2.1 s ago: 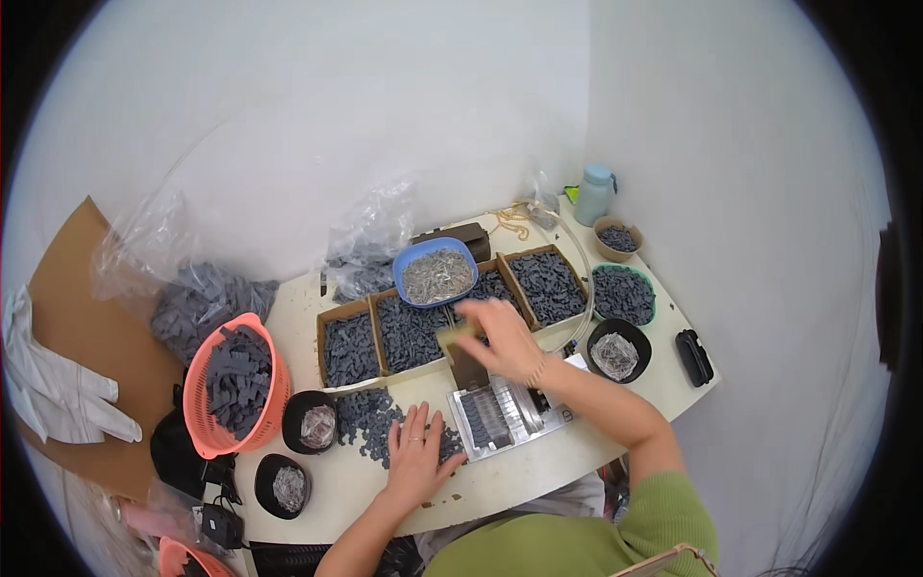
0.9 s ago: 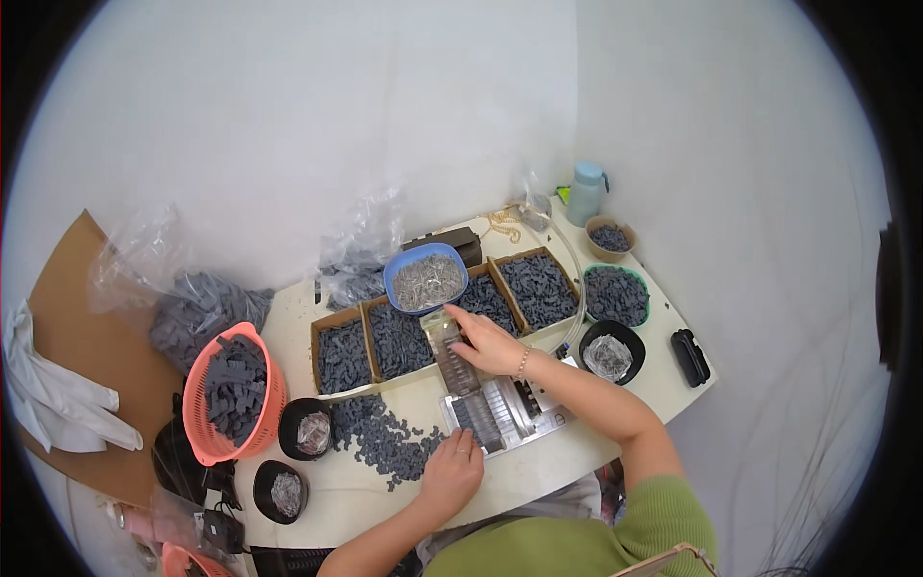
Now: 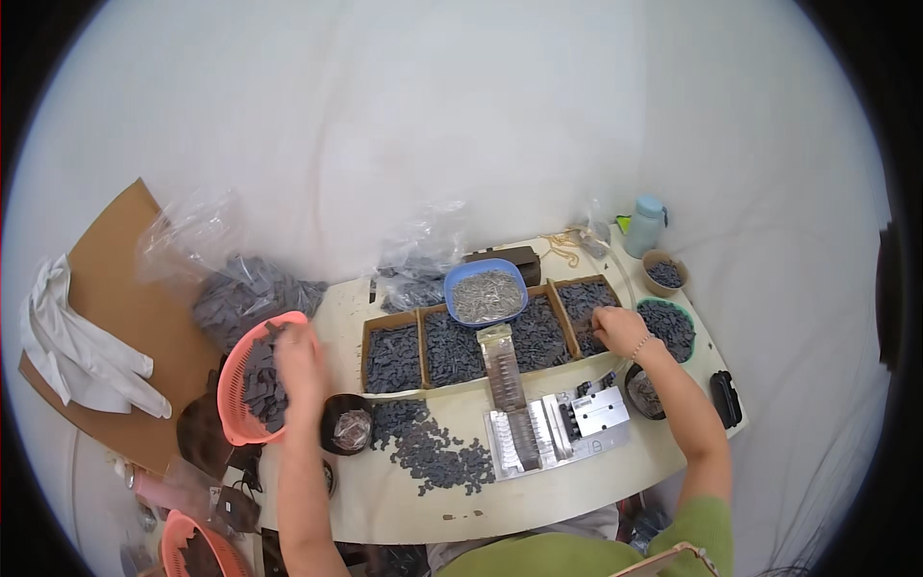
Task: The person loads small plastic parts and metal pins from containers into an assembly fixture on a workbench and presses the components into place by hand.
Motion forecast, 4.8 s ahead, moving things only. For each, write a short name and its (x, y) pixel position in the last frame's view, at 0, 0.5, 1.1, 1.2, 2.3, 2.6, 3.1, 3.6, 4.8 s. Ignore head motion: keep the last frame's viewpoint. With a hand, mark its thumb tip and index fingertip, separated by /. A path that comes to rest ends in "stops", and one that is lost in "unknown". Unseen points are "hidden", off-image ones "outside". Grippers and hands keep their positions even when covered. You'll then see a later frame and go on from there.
left hand: (319, 351)/(307, 331) (412, 364)/(413, 360) (509, 467)/(507, 458) (510, 468)/(508, 460) (453, 364)/(455, 359) (451, 362)/(451, 360) (494, 474)/(503, 458) (467, 464)/(472, 455) (480, 477)/(478, 457)
right hand: (598, 334)/(598, 328) (560, 399)/(553, 386) (531, 440)/(532, 430) (530, 441)/(531, 432) (527, 469)/(513, 462) (536, 366)/(531, 362) (529, 378)/(523, 373) (515, 471)/(515, 452) (520, 460)/(508, 447)

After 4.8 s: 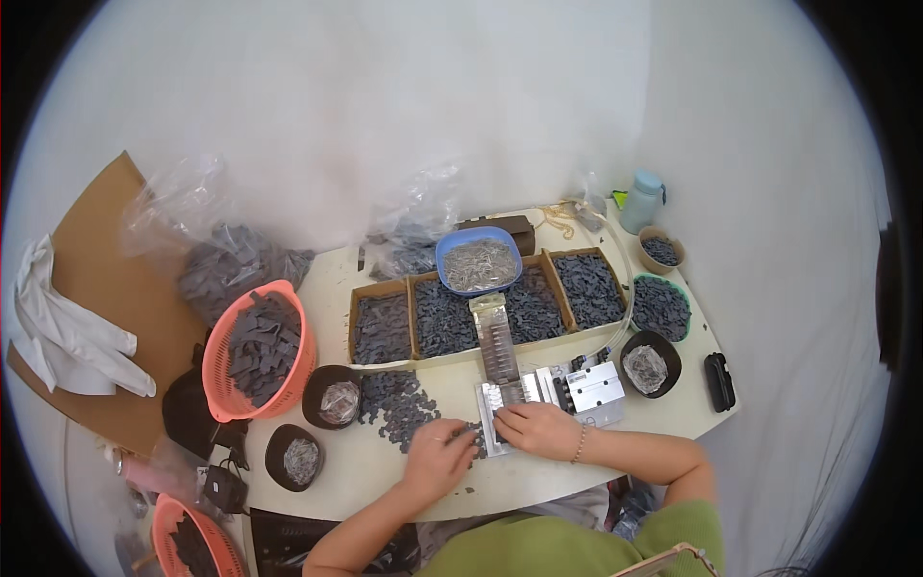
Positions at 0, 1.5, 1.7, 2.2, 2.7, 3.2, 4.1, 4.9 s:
left hand: (473, 452)/(471, 431) (460, 398)/(458, 394) (455, 398)/(452, 393) (478, 405)/(478, 400) (484, 431)/(496, 414) (508, 445)/(497, 399) (336, 425)/(323, 400) (299, 447)/(295, 445)
right hand: (514, 435)/(502, 421) (506, 434)/(494, 421) (474, 443)/(473, 436) (507, 400)/(502, 391) (503, 398)/(502, 390) (556, 374)/(544, 360) (670, 304)/(664, 295) (620, 320)/(618, 314)

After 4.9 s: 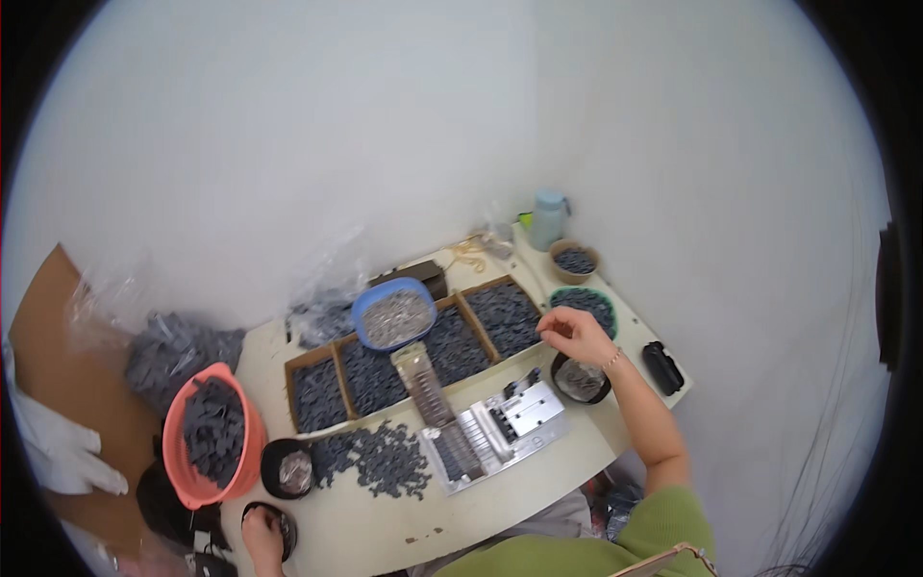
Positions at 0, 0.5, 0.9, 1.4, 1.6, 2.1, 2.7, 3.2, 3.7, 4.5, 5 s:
left hand: (273, 521)/(269, 519) (265, 510)/(263, 509) (427, 482)/(433, 473) (459, 483)/(477, 466) (446, 482)/(473, 466) (396, 473)/(414, 455) (296, 471)/(291, 467) (291, 472)/(285, 469) (375, 466)/(373, 462) (479, 487)/(460, 455) (467, 472)/(439, 436)
right hand: (545, 339)/(542, 334) (450, 447)/(439, 441) (479, 435)/(460, 425) (584, 383)/(583, 379) (585, 368)/(586, 366) (482, 459)/(469, 455) (439, 355)/(432, 354) (407, 327)/(407, 328) (410, 319)/(412, 313) (456, 437)/(455, 431) (476, 445)/(465, 433)

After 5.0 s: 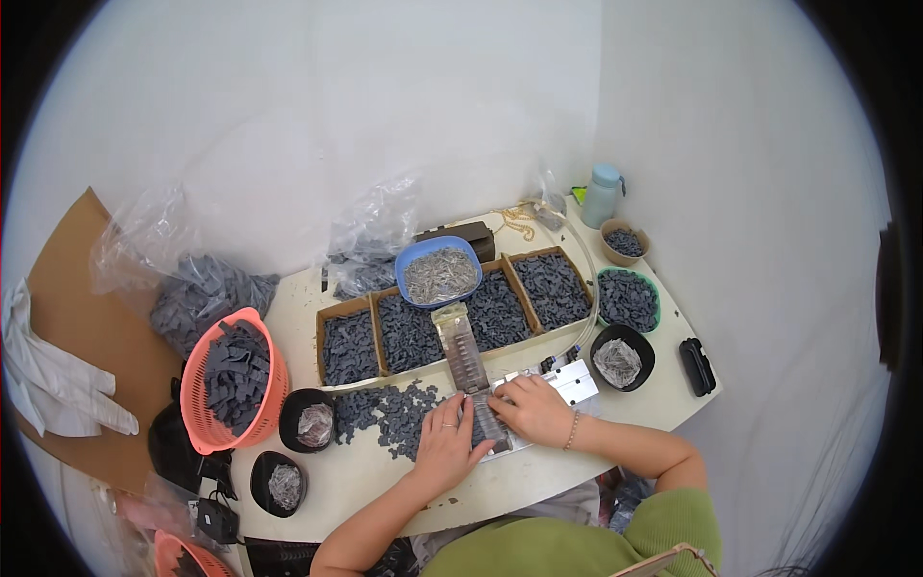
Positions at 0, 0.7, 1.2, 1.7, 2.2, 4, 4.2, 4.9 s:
hinged metal fixture lid: (460, 348) (460, 348) (460, 348) (460, 348) (460, 348) (460, 350) (463, 350) (485, 423)
left hand: (489, 443)/(467, 403) (513, 460)/(478, 414) (503, 453)/(477, 406) (481, 429)/(480, 401) (493, 457)/(486, 422) (488, 453)/(471, 415) (482, 443)/(465, 407) (437, 442)/(434, 415)
right hand: (503, 417)/(494, 402) (503, 415)/(494, 402) (508, 418)/(488, 394) (515, 407)/(493, 400) (511, 406)/(489, 396) (450, 304)/(454, 290) (455, 317)/(456, 298) (496, 493)/(487, 470)

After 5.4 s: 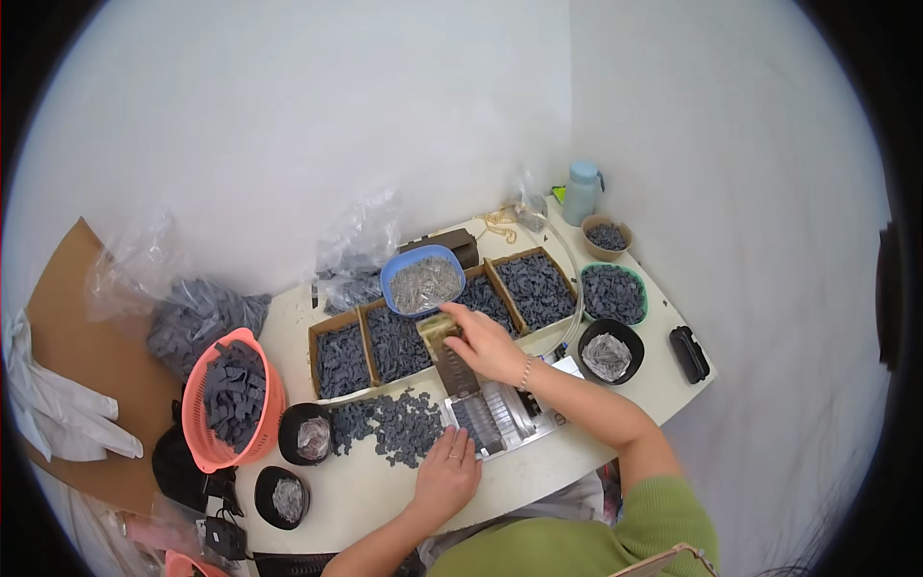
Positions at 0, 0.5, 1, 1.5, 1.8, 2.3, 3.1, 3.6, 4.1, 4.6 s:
left hand: (475, 461)/(469, 443) (445, 433)/(440, 430) (292, 362)/(284, 350) (398, 389)/(397, 384) (474, 472)/(480, 453) (404, 376)/(403, 369) (467, 452)/(468, 441) (426, 430)/(424, 421) (444, 435)/(439, 430) (471, 449)/(469, 437)
right hand: (452, 346)/(446, 311) (538, 289)/(532, 283) (531, 301)/(524, 296) (500, 390)/(487, 378) (487, 427)/(483, 419) (494, 459)/(477, 445) (468, 351)/(468, 346) (490, 456)/(473, 447) (436, 417)/(435, 408) (476, 431)/(467, 426)

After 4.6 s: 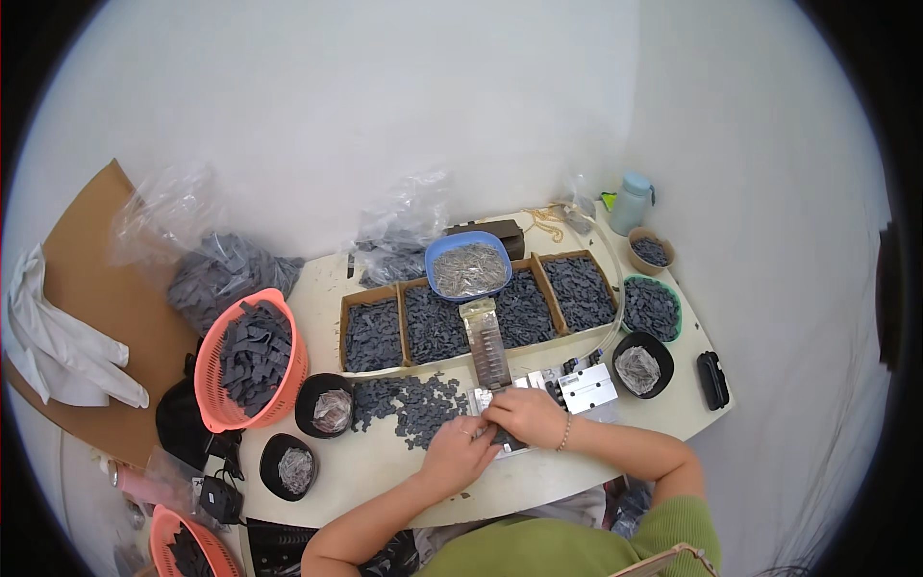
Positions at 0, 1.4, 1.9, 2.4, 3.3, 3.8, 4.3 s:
left hand: (491, 442)/(491, 429) (468, 441)/(490, 422) (431, 415)/(433, 407) (482, 405)/(479, 403) (459, 439)/(477, 420) (297, 457)/(292, 456) (367, 441)/(363, 444)
right hand: (499, 425)/(491, 417) (460, 381)/(454, 378) (505, 428)/(488, 412) (636, 317)/(635, 307) (495, 406)/(492, 399) (539, 402)/(526, 386) (633, 370)/(634, 367)

